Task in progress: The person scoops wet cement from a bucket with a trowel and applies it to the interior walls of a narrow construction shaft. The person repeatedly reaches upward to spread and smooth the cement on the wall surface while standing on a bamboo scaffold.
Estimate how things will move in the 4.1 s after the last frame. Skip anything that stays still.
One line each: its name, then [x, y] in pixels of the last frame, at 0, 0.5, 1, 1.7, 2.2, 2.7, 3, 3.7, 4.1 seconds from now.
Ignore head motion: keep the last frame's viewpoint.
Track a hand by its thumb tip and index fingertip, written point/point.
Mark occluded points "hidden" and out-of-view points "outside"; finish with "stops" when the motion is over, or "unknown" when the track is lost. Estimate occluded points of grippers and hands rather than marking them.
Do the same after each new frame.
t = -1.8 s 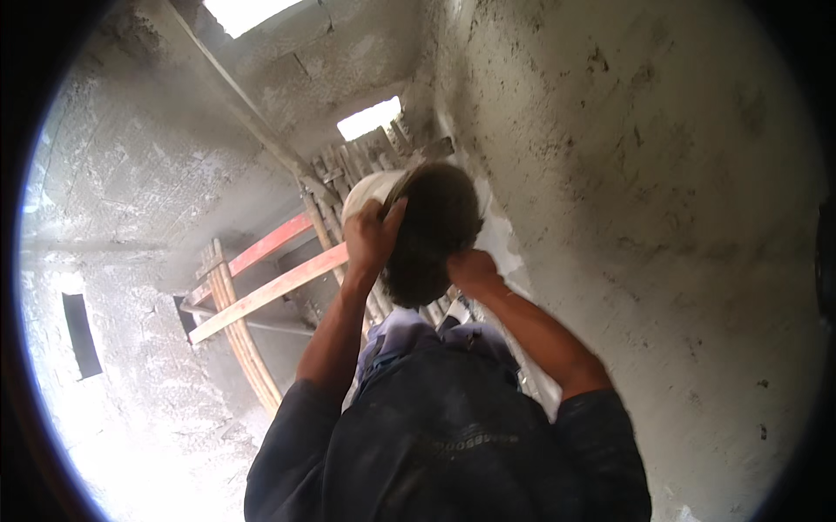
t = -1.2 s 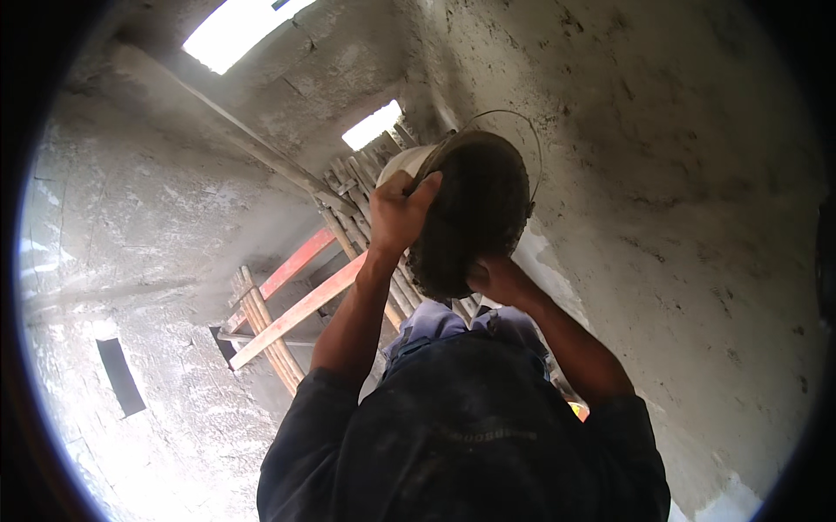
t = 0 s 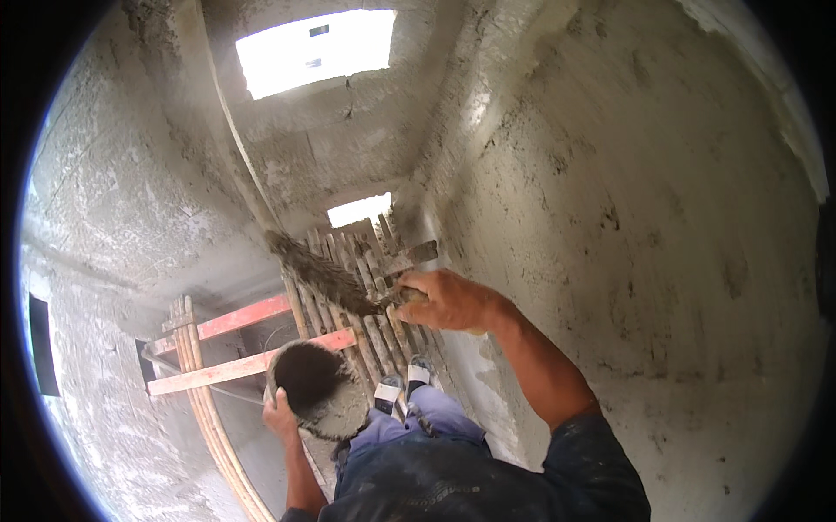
cement-stained white bucket with wire handle: [317, 389] [319, 374] [387, 318] [458, 367] [491, 398] [463, 393] [417, 395] [391, 415] [463, 409]
steel trowel with wooden handle: [333, 281] [610, 176] hidden hidden hidden [497, 389] [479, 401] [569, 382] hidden
left hand: [279, 391]/[279, 401] [278, 375]/[278, 387] [358, 298]/[339, 320] [440, 329]/[415, 340] [501, 375]/[476, 383] [440, 369]/[421, 388] [383, 380]/[371, 398] [357, 397]/[345, 417] [451, 389]/[428, 398]
right hand: [406, 313]/[405, 298] [622, 203]/[625, 210] [413, 339]/[416, 335] [481, 399]/[480, 392] [473, 444]/[472, 428] [515, 429]/[520, 423] [509, 438]/[513, 424] [586, 425]/[590, 408] [482, 421]/[480, 416]

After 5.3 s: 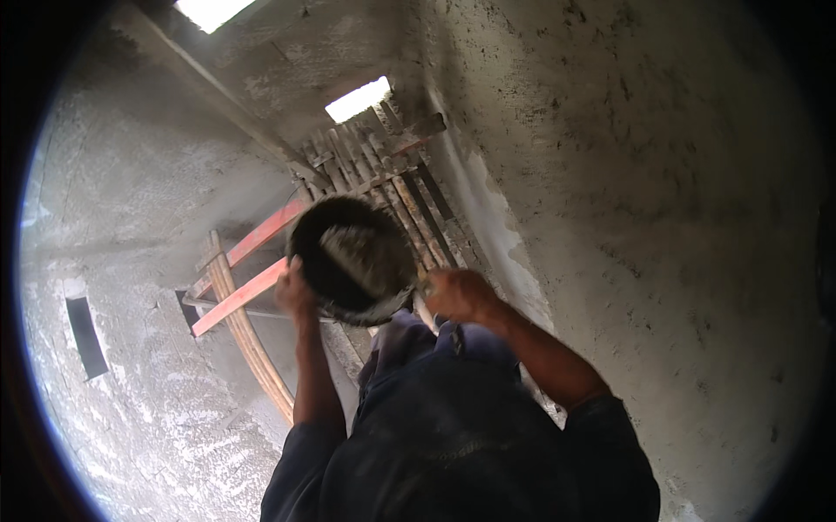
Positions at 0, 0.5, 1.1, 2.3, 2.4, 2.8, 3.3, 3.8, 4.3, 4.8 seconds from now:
cement-stained white bucket with wire handle: [350, 260] [316, 311] [371, 262] [391, 250] [391, 250] [406, 245] [433, 240] [407, 227] [360, 274] [359, 263]
steel trowel with wooden handle: [372, 262] [573, 219] hidden hidden hidden hidden hidden [443, 226] [391, 277] [677, 325]
left hand: [295, 259]/[302, 280] [273, 317]/[281, 334] [308, 256]/[301, 277] [340, 226]/[319, 244] [339, 225]/[318, 244] [359, 215]/[335, 232] [425, 206]/[392, 219] [353, 210]/[343, 227] [320, 262]/[320, 276] [318, 253]/[315, 258]
right hand: [432, 299]/[438, 287] [594, 258]/[598, 262] [412, 266]/[417, 266] [422, 294]/[430, 288] [423, 303]/[432, 296] [445, 269]/[449, 262] [466, 268]/[466, 257] [480, 285]/[492, 271] [491, 324]/[487, 296] [673, 362]/[670, 353]

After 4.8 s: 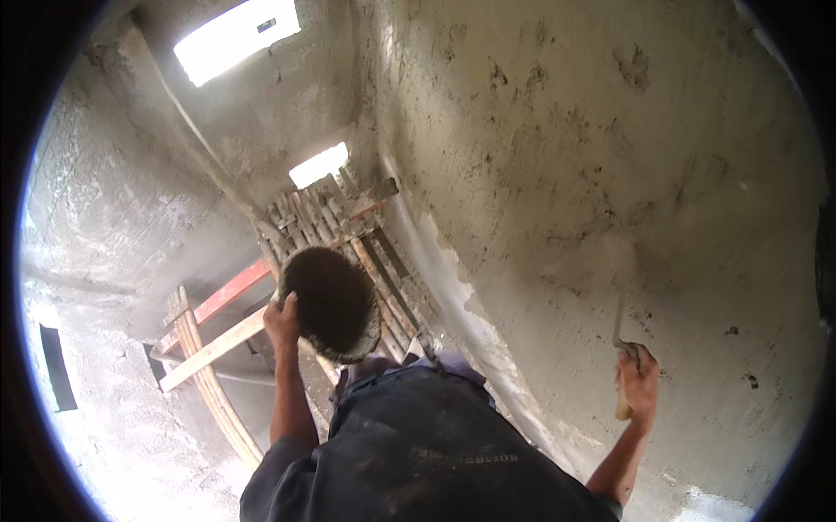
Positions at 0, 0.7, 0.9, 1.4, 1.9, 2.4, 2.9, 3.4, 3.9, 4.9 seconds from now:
cement-stained white bucket with wire handle: [329, 304] [388, 266] [397, 267] [367, 266] [324, 313] [335, 295] [371, 274] [378, 288] [371, 297] [324, 307]
steel trowel with wooden handle: [619, 324] [435, 294] [442, 294] [433, 285] [506, 273] [465, 265] hidden hidden hidden [452, 256]
left hand: [293, 293]/[290, 300] [379, 233]/[357, 249] [395, 235]/[372, 248] [325, 252]/[318, 272] [285, 306]/[282, 329] [296, 284]/[291, 305] [327, 256]/[305, 277] [342, 264]/[326, 282] [380, 273]/[364, 282] [291, 306]/[290, 317]
right hand: [622, 355]/[618, 350] [465, 304]/[463, 294] [464, 311]/[462, 301] [477, 332]/[477, 306] [512, 270]/[511, 273] [487, 322]/[489, 316] [398, 298]/[396, 289] [420, 320]/[416, 310] [431, 307]/[438, 300] [524, 319]/[525, 286]

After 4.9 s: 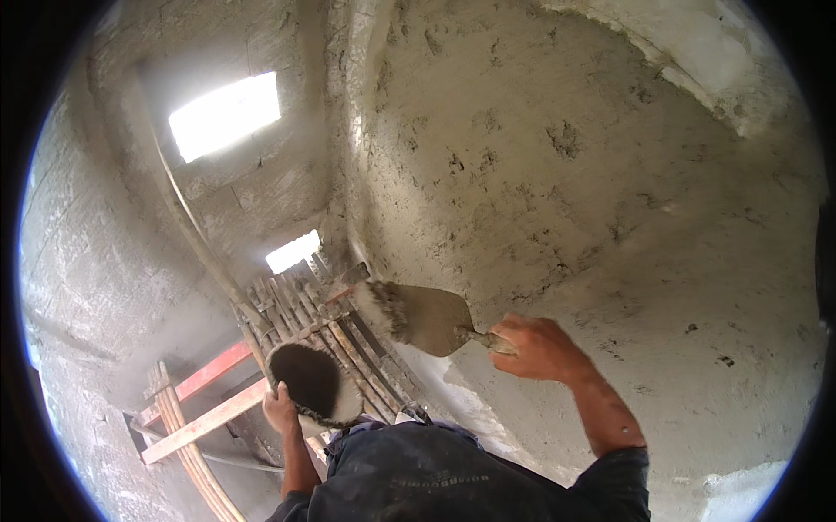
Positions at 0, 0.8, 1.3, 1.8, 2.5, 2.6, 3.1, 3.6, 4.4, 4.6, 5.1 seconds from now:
cement-stained white bucket with wire handle: [312, 384] [295, 402] [304, 422] [266, 481] [329, 477] stops
steel trowel with wooden handle: [428, 320] [580, 281] [496, 323] [434, 349] [451, 403] [445, 398] [457, 358] [424, 351] [398, 362] [414, 361] [427, 375]
left hand: [281, 384]/[281, 395] [265, 409]/[267, 416] [284, 432]/[293, 441] [281, 498]/[287, 504] [246, 412]/[248, 419] [244, 413]/[247, 419] outside [418, 517]/[424, 516] outside outside outside
right hand: [496, 359]/[492, 334] [587, 340]/[588, 332] [463, 347]/[469, 346] [454, 355]/[462, 357] [463, 417]/[472, 423] [457, 412]/[466, 418] [473, 372]/[481, 372] [445, 352]/[451, 349] [417, 357]/[423, 352] [430, 358]/[435, 354] [443, 374]/[448, 370]

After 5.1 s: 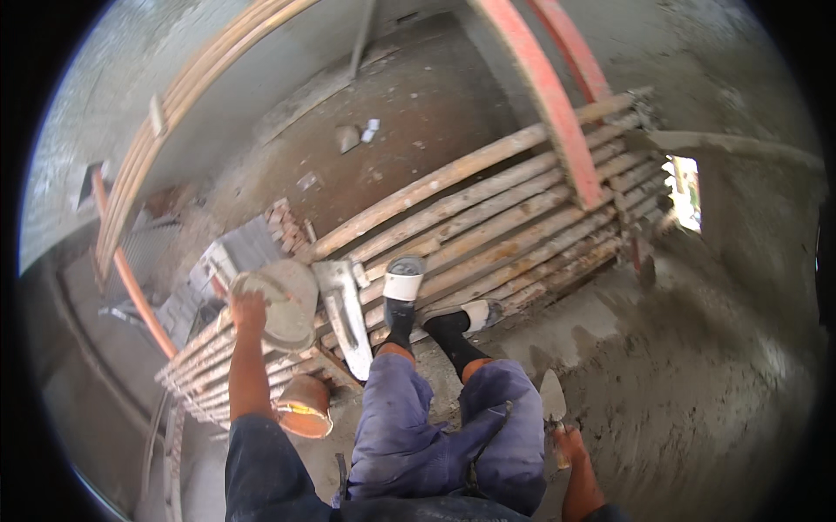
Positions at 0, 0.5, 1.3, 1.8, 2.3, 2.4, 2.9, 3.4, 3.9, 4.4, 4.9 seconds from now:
steel trowel with wooden handle: [553, 399] [547, 410] [569, 416] [543, 436] [582, 406] [590, 385] [644, 364] [682, 258] [697, 245] [687, 254] [689, 231]
cement-coated bucket with rope handle: [280, 304] [278, 313] [564, 221] [669, 201] stops
left hand: [253, 311]/[250, 305] [269, 345]/[263, 350] [614, 298]/[581, 296] [704, 239]/[695, 224] [710, 222]/[710, 209] [705, 222]/[701, 207] [607, 304]/[577, 285] [654, 235]/[633, 215] [656, 188]/[659, 168] [657, 186]/[659, 166] [659, 155]/[640, 153]
right hand: [554, 429]/[556, 433] [544, 442]/[545, 445] [559, 446]/[553, 449] [536, 454]/[530, 456] [582, 425]/[568, 424] [589, 420]/[574, 419] [645, 425]/[627, 418] [678, 297]/[673, 297] [686, 270]/[680, 273] [675, 279]/[664, 282] [689, 268]/[691, 269]

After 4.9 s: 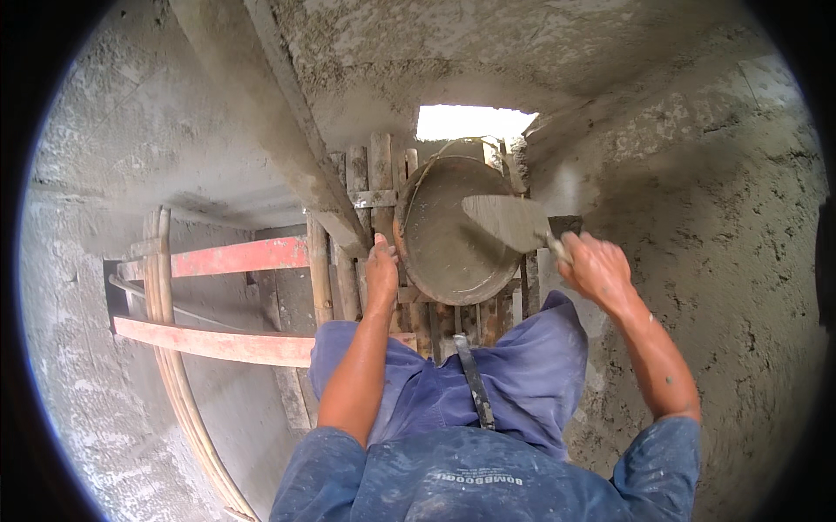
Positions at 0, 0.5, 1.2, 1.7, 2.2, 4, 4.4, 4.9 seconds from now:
steel trowel with wooden handle: [512, 223] [464, 273] [477, 229] [467, 245] [509, 216] [512, 213] [466, 249] [485, 208]
left hand: [379, 234]/[383, 240] [375, 235]/[388, 238] [383, 235]/[398, 234] [376, 234]/[392, 237] [379, 232]/[395, 237] [289, 4]/[169, 32] [269, 5]/[170, 22] [264, 17]/[169, 38]
right hand: [567, 259]/[572, 250] [496, 287]/[504, 283] [503, 241]/[506, 239] [516, 283]/[523, 272] [563, 243]/[569, 234] [580, 236]/[581, 225] [504, 265]/[505, 256] [553, 256]/[557, 237]

